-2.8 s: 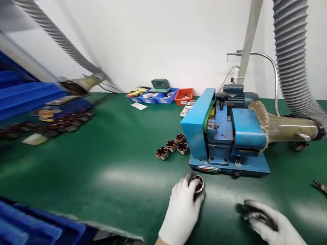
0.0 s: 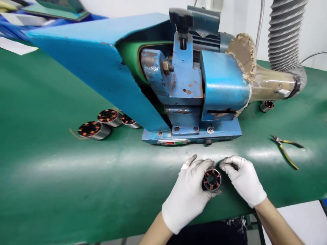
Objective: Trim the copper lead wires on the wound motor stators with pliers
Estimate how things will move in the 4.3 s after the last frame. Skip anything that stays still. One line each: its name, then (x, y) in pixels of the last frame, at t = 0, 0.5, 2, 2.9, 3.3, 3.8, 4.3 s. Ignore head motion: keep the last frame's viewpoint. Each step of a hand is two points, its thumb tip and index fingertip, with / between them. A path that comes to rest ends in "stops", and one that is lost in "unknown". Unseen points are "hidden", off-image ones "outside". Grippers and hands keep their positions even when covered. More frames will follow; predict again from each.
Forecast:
copper-wound motor stator: (212, 180) (212, 179) (216, 179) (218, 190) (211, 188) (212, 186) (201, 183)
left hand: (217, 191)/(215, 166) (196, 184)/(195, 164) (217, 183)/(221, 173) (211, 213)/(229, 210) (218, 210)/(232, 207) (208, 194)/(228, 191) (207, 192)/(207, 172)
right hand: (224, 165)/(221, 170) (242, 172)/(240, 164) (227, 179)/(217, 178) (240, 190)/(236, 201) (238, 197)/(242, 208) (222, 188)/(227, 196) (253, 173)/(242, 175)

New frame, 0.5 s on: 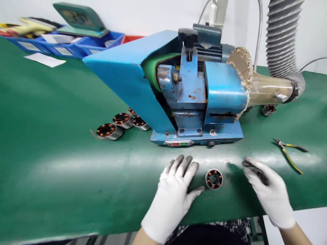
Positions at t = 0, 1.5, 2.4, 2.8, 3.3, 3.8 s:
copper-wound motor stator: (214, 180) (219, 180) (219, 188) (213, 185) (214, 185) (204, 183)
left hand: (199, 184)/(198, 164) (219, 183)/(223, 174) (213, 209)/(229, 205) (219, 206)/(232, 202) (210, 191)/(229, 189) (210, 192)/(210, 172)
right hand: (244, 173)/(242, 165) (229, 180)/(219, 179) (240, 189)/(236, 199) (238, 195)/(242, 205) (224, 188)/(229, 196) (255, 174)/(244, 176)

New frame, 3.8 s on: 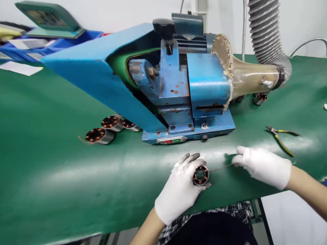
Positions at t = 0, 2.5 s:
copper-wound motor stator: (201, 176) (207, 168)
left hand: (207, 184)/(205, 165) (203, 174)/(196, 152)

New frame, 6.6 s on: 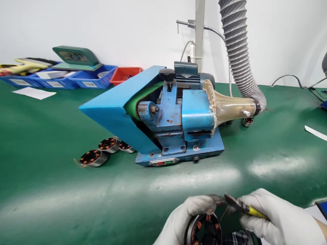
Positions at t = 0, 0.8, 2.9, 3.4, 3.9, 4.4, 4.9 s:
yellow-handled cutting pliers: (247, 209) (245, 188) (273, 173) (289, 152) (271, 151) (275, 157) (275, 157)
copper-wound motor stator: (204, 232) (202, 211) hidden hidden hidden (209, 217) (225, 204)
left hand: (216, 226)/(215, 211) (220, 230)/(206, 188) unknown
right hand: (243, 217)/(239, 220) (240, 197)/(234, 200) (273, 164)/(267, 167) (286, 141)/(279, 144) (263, 154)/(267, 149) (203, 218)/(212, 194) (215, 200)/(232, 190)

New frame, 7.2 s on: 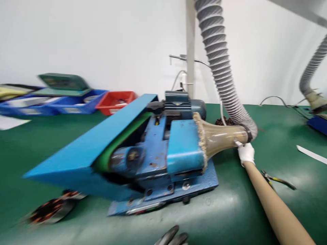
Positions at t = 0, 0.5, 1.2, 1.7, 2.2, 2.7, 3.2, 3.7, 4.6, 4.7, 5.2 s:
copper-wound motor stator: hidden (85, 209) outside outside outside outside outside outside outside outside outside

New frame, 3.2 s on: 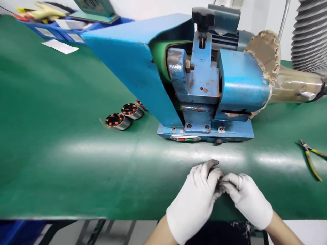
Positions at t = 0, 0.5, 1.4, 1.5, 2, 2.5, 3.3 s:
copper-wound motor stator: (219, 185) (218, 179) (208, 195) (218, 205) (218, 203) (215, 208) (213, 206)
left hand: (215, 187)/(222, 176) (219, 182)/(223, 183) (211, 199)/(222, 195) (205, 200)/(224, 182) (214, 206)/(225, 183) (214, 208)/(226, 199) (217, 214)/(227, 206)
right hand: (224, 183)/(219, 191) (246, 174)/(243, 168) (229, 184)/(224, 192) (230, 184)/(225, 193) (235, 197)/(230, 197) (234, 196)/(231, 208) (237, 191)/(231, 188)

